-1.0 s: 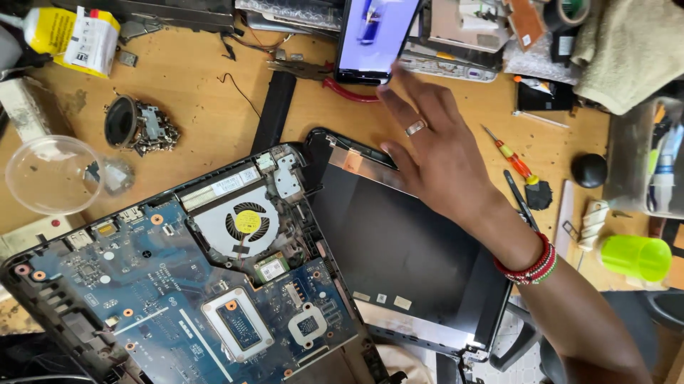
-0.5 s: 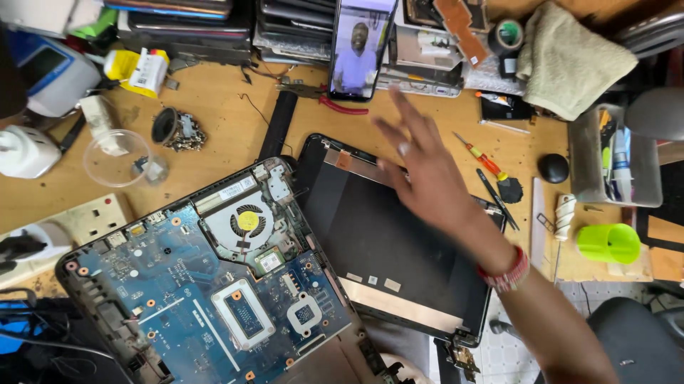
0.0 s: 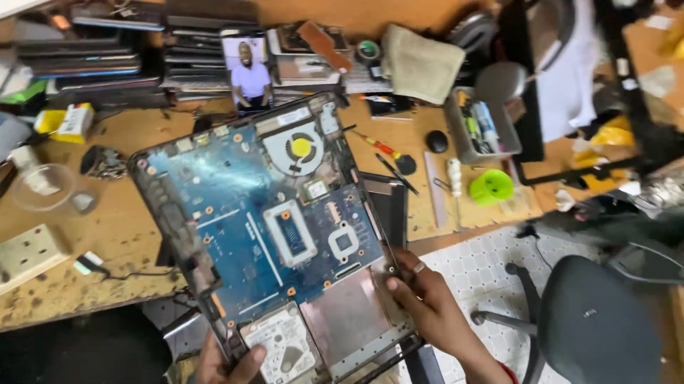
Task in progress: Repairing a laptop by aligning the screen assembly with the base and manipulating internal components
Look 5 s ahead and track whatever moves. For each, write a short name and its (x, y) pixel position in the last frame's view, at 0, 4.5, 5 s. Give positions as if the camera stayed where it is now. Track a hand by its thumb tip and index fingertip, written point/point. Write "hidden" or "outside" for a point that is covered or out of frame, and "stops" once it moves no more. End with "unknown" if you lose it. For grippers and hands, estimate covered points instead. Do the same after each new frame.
open laptop base with blue motherboard: (276, 243) (221, 320) (290, 300)
black laptop screen lid with foil strips: (387, 211) (484, 139) (384, 131)
right hand: (385, 282)/(374, 249) (521, 273)/(541, 246) (483, 236)/(493, 179)

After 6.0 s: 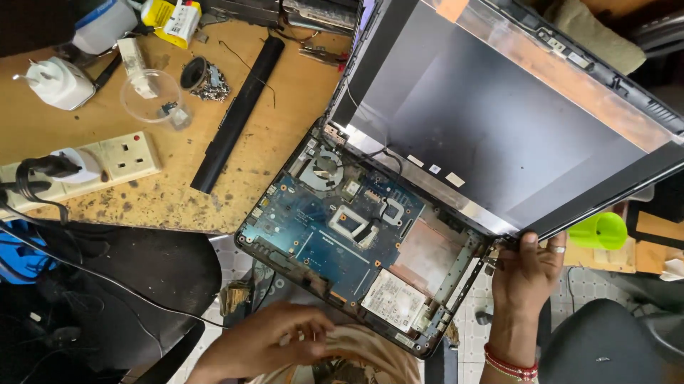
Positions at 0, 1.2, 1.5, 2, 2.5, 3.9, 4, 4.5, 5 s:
black laptop screen lid with foil strips: (492, 115) (477, 115) (476, 105) (468, 91) (467, 93) (459, 94) (459, 95) stops
left hand: (325, 347)/(336, 335) (334, 160)/(336, 129) (321, 121)/(321, 105) (275, 118)/(285, 94) (283, 122)/(290, 120) (308, 67)/(306, 54) (307, 66)/(306, 55) (310, 55)/(313, 50) (301, 59)/(312, 59)
right hand: (528, 233)/(549, 234) (509, 238)/(523, 225) (509, 223)/(524, 209) (511, 206)/(521, 194) (504, 208)/(538, 195) (505, 204)/(539, 195) (504, 204)/(536, 192) (507, 207)/(533, 197) (500, 207)/(528, 191)

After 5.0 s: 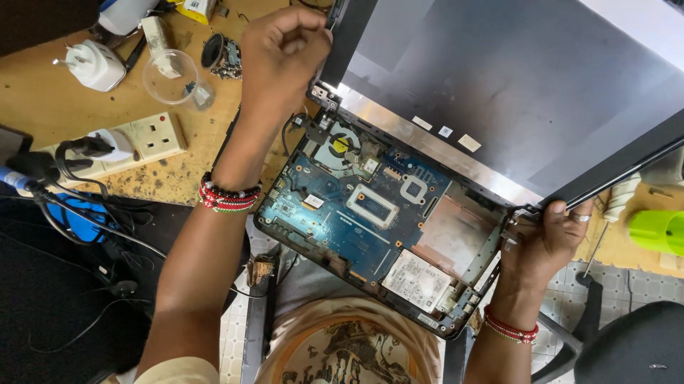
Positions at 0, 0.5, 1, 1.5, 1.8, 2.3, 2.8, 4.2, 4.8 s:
black laptop screen lid with foil strips: (504, 75) (506, 78) (505, 81) (500, 86) (500, 88) (497, 87) (496, 89) (488, 92) (489, 94)
left hand: (324, 34)/(335, 34) (328, 47)/(341, 24) (320, 75)/(324, 34) (310, 81)/(313, 48) (315, 82)/(316, 50) (313, 82)/(311, 58) (318, 65)/(320, 52) (314, 92)/(314, 64) (309, 114)/(304, 86)
right hand: (549, 200)/(587, 184) (552, 199)/(585, 184) (557, 197)/(588, 184) (557, 201)/(590, 177) (554, 201)/(588, 178) (553, 200)/(585, 184) (555, 202)/(582, 192) (559, 201)/(572, 208) (562, 202)/(580, 189)

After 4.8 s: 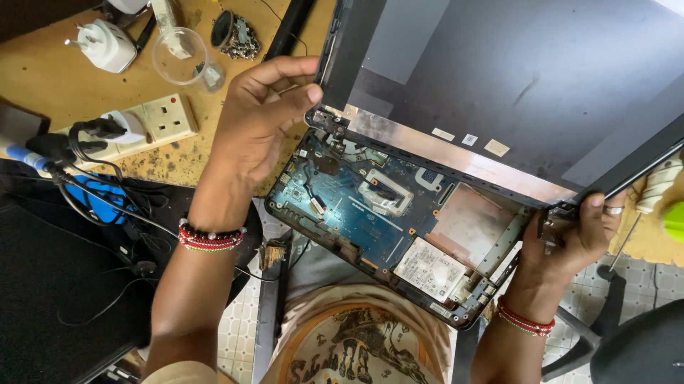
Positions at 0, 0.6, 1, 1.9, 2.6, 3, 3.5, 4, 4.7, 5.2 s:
black laptop screen lid with foil strips: (515, 73) (515, 74) (513, 76) (511, 75) (509, 77) (508, 77) (509, 80) (500, 83) (493, 84) (478, 85)
left hand: (319, 95)/(315, 65) (316, 104)/(314, 69) (315, 108)/(310, 75) (326, 73)/(324, 60) (326, 72)/(321, 25) (329, 77)/(339, 57) (330, 75)/(331, 58) (311, 108)/(320, 69) (316, 114)/(318, 82) (304, 92)/(302, 56)
right hand: (591, 192)/(612, 178) (593, 192)/(607, 173) (595, 195)/(616, 172) (593, 193)/(609, 176) (594, 194)/(610, 173) (594, 192)/(588, 215) (594, 192)/(598, 185) (595, 192)/(586, 215) (551, 209)/(601, 199) (595, 185)/(602, 168)

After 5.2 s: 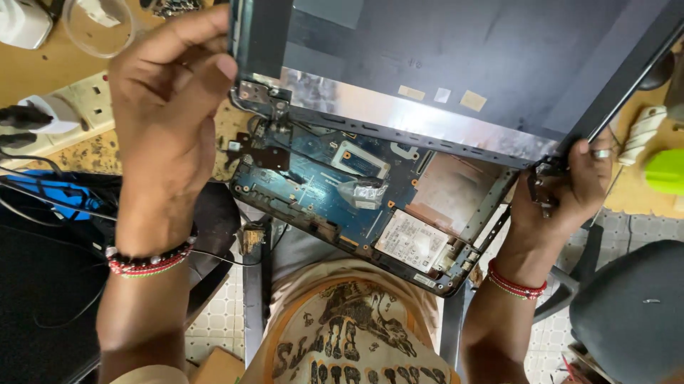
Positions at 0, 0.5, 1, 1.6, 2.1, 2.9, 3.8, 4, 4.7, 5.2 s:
black laptop screen lid with foil strips: (449, 37) (380, 143) (382, 157) (401, 163) (391, 149) (362, 148) (355, 128) stops
black tweezers: hidden hidden (558, 108) (558, 108) (547, 97) (430, 108) (294, 150) (294, 149) (293, 152) (286, 165)
left hand: (240, 59)/(230, 13) (164, 198)/(182, 147) (225, 182)/(223, 150) (252, 184)/(260, 154) (248, 185)/(257, 152) (244, 179)/(258, 152) (246, 181)/(262, 151) (249, 182)/(260, 152) (257, 187)/(260, 151) (258, 188)/(260, 152)
right hand: (578, 142)/(586, 123) (557, 245)/(565, 238) (486, 264)/(511, 285) (596, 118)/(591, 109) (566, 113)/(556, 103) (421, 120)/(409, 130) (279, 159)/(275, 153) (280, 158)/(275, 153) (278, 164)/(276, 154) (271, 174)/(267, 171)

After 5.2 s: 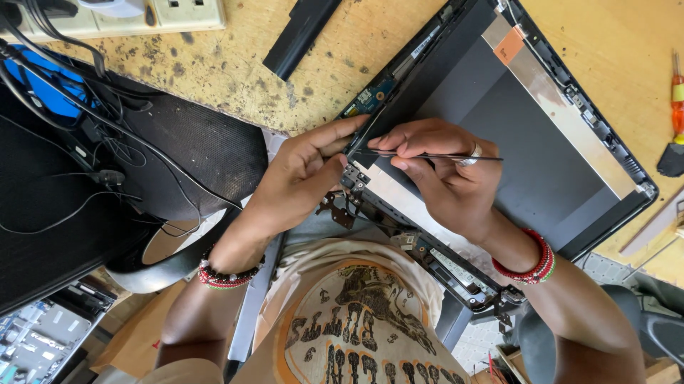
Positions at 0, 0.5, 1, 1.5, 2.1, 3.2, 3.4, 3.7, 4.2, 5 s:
black tweezers: (430, 155) (430, 157) (430, 156) (429, 156) (426, 151) (426, 151) (432, 147) (452, 134) (451, 132) (456, 127)
left hand: (351, 160)/(370, 119) (349, 158)/(368, 118) (345, 169)/(369, 120) (338, 169)/(365, 118) (341, 158)/(368, 116) (348, 154)/(371, 117) stops
right hand: (401, 158)/(401, 154) (398, 157)/(398, 158) (395, 159)/(394, 157) (394, 161)/(396, 153) (393, 157)/(398, 149) (391, 157)/(397, 150) (400, 155)/(407, 145) (425, 134)/(434, 128) (421, 134)/(427, 127) (429, 127)/(434, 120)

